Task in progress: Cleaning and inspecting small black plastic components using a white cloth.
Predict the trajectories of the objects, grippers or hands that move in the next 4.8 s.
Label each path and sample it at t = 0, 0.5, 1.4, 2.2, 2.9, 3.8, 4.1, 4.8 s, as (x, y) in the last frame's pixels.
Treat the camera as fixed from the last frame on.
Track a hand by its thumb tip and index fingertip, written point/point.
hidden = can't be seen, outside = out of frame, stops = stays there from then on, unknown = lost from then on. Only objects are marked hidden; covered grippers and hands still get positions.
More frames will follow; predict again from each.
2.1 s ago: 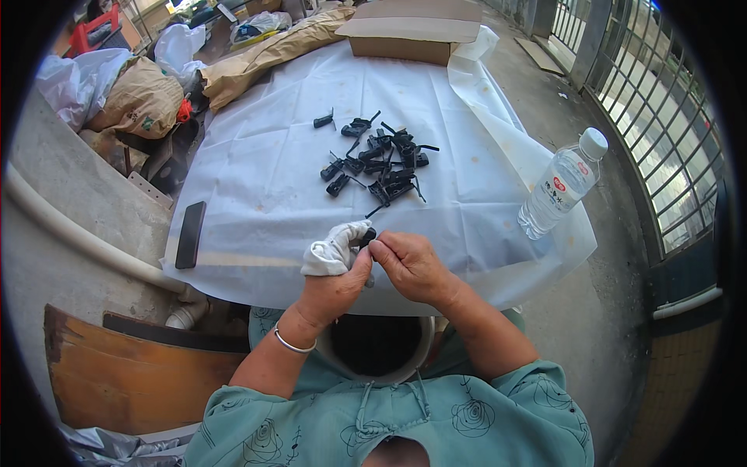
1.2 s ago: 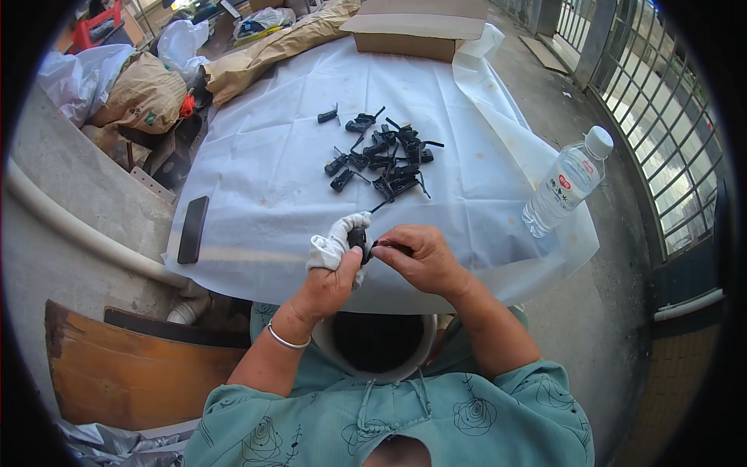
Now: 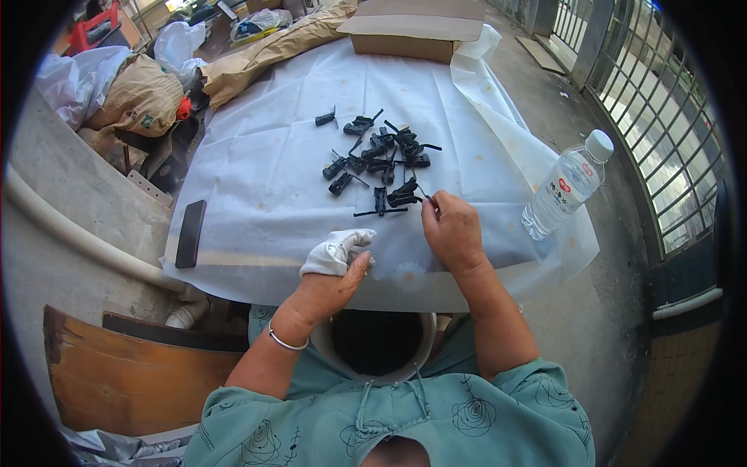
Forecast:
small black plastic component: (403, 196) (384, 232) (371, 218) (377, 246) (364, 267) (358, 261) (356, 267) hidden
small black plastic component: hidden hidden hidden hidden (368, 238) (368, 238) (368, 238) (371, 285)
left hand: (367, 256)/(368, 240) (374, 239)/(370, 219) (374, 222)/(371, 205) (379, 254)/(379, 233) (368, 273)/(366, 248) (363, 271)/(369, 252) (362, 279)/(363, 260) (369, 288)/(387, 274)
right hand: (425, 202)/(433, 207) (412, 219)/(423, 236) (399, 249)/(407, 235) (387, 241)/(391, 254) (368, 259)/(375, 272) (371, 265)/(380, 273) (361, 270)/(368, 281) (392, 261)/(395, 262)

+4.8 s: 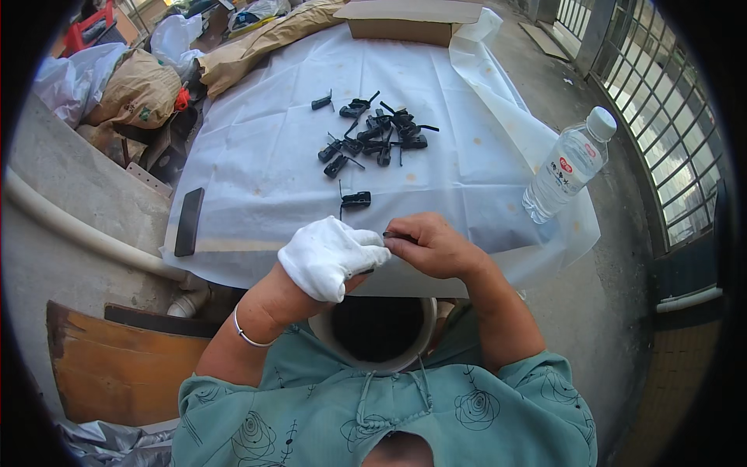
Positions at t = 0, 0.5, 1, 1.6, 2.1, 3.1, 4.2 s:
small black plastic component: (366, 270) (351, 230) (362, 237) (357, 240) (355, 244) hidden hidden
small black plastic component: (357, 200) (357, 200) (357, 200) (357, 200) (357, 200) (358, 201) (373, 228)
left hand: (364, 272)/(382, 257) (364, 237)/(353, 215) (364, 251)/(365, 226) (361, 255)/(356, 230) (358, 256)/(368, 229) (356, 202)/(356, 181) (375, 238)/(373, 215)
right hand: (388, 245)/(392, 246) (374, 253)/(375, 234) (372, 233)/(378, 245) (361, 241)/(361, 258) (367, 247)/(371, 244) (385, 224)/(398, 230) (378, 226)/(381, 239)

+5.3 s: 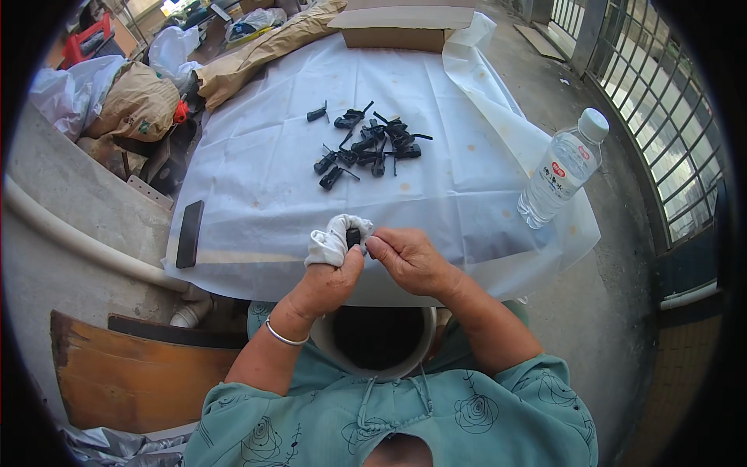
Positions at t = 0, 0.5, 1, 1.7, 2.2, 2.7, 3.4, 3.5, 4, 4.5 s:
small black plastic component: (354, 238) (363, 297) hidden hidden hidden hidden hidden hidden hidden hidden
small black plastic component: (331, 177) (331, 177) (328, 180) (357, 222) (367, 239) (361, 244) (359, 244) (358, 244) (356, 262) hidden
bunch of black plastic components: (381, 145) (381, 145) (381, 145) (381, 145) (381, 145) (381, 145) (381, 145) (381, 145) (381, 145) (395, 143)
left hand: (358, 249)/(366, 228) (354, 281)/(348, 249) (330, 184)/(327, 172) (355, 227)/(349, 201) (365, 251)/(366, 231) (366, 254)/(364, 230) (362, 258)/(372, 232) (362, 258)/(371, 233) (356, 269)/(358, 249) (391, 150)/(403, 126)
right hand: (369, 243)/(375, 252) (380, 266)/(393, 274) (380, 232)/(390, 230) (363, 258)/(375, 258) (372, 237)/(377, 246) (366, 240)/(367, 254) (371, 247)/(374, 241) (371, 245)/(376, 241) (366, 257)/(373, 268) (391, 225)/(402, 240)

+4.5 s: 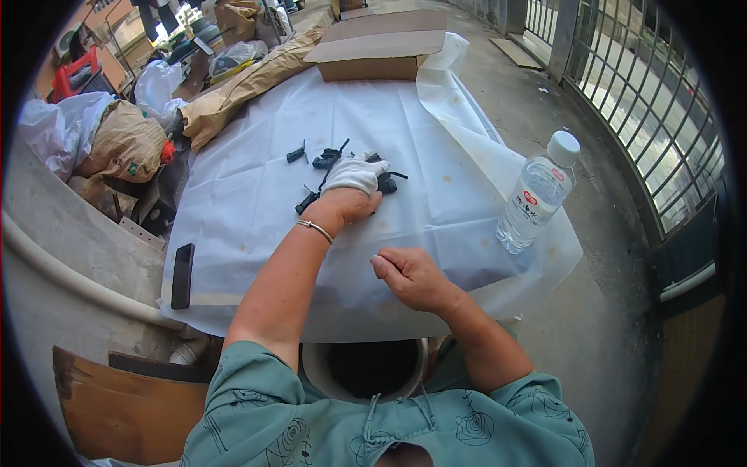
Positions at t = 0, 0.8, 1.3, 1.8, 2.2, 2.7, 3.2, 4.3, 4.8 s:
bunch of black plastic components: (375, 179) (327, 254) stops
small black plastic component: hidden (299, 213) (332, 381) (324, 347) (319, 326) (326, 318) (306, 309) hidden hidden
small black plastic component: hidden hidden hidden hidden (353, 256) (353, 256) (353, 256) (354, 256) (345, 370)
left hand: (371, 186)/(381, 161) (317, 247)/(325, 238) (308, 395)/(307, 366) (322, 368)/(324, 342) (324, 336)/(317, 312) (321, 335)/(319, 312) (312, 321)/(311, 295) (332, 330)/(330, 302) (340, 358)/(348, 346)
right hand: (373, 262)/(384, 275) (368, 258)/(376, 244) (327, 371)/(325, 356) (314, 363)/(319, 358) (325, 328)/(338, 334) (326, 323)/(334, 333) (341, 332)/(337, 321) (369, 271)/(379, 272) (364, 323)/(375, 329)

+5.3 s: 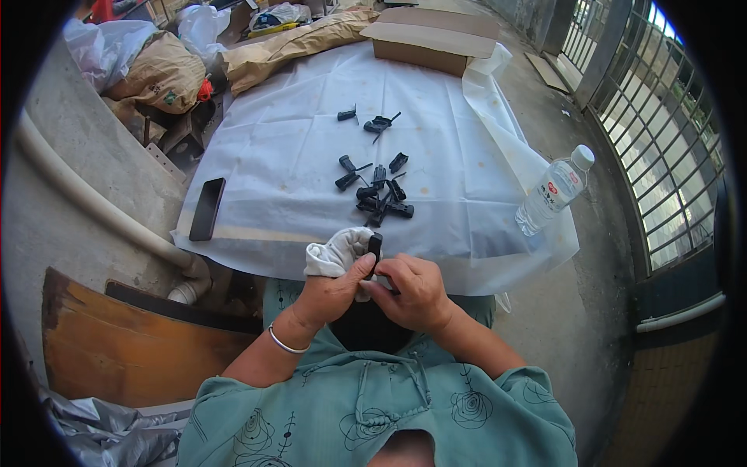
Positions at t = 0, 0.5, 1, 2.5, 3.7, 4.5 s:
small black plastic component: hidden hidden hidden (396, 191) (382, 247) (361, 244)
left hand: (369, 255)/(370, 238) (371, 265)/(368, 244) (371, 264)/(365, 242) (369, 271)/(377, 251) (381, 257)/(385, 243) (369, 253)/(367, 229)
right hand: (367, 279)/(378, 266) (378, 257)/(384, 265) (381, 255)/(382, 265) (373, 264)/(379, 275) (385, 264)/(390, 254) (384, 263)/(387, 265)

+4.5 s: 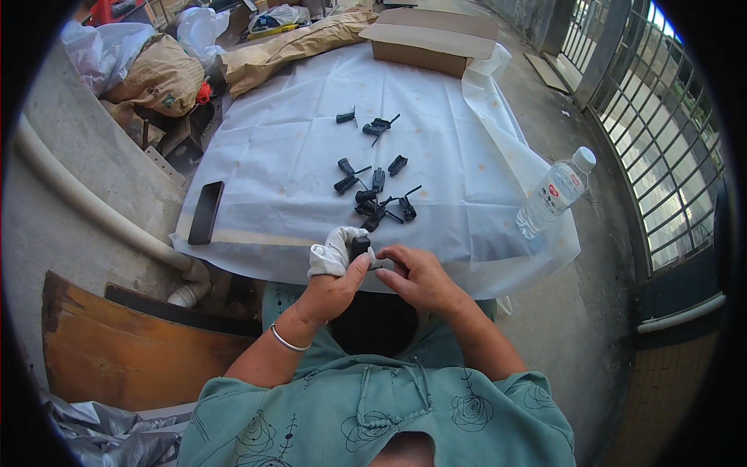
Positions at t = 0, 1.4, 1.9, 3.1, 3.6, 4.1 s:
small black plastic component: (406, 208) (423, 200) (378, 253) (352, 243) (366, 258) (362, 274)
left hand: (368, 256)/(366, 232) (359, 255)/(362, 238) (375, 259)/(379, 244) (360, 252)/(362, 233) (368, 268)/(375, 249) (364, 282)/(369, 258)
right hand: (384, 266)/(387, 268) (418, 212)/(431, 205) (390, 268)/(397, 256) (381, 268)/(382, 256) (373, 265)/(379, 270) (382, 237)/(384, 242)

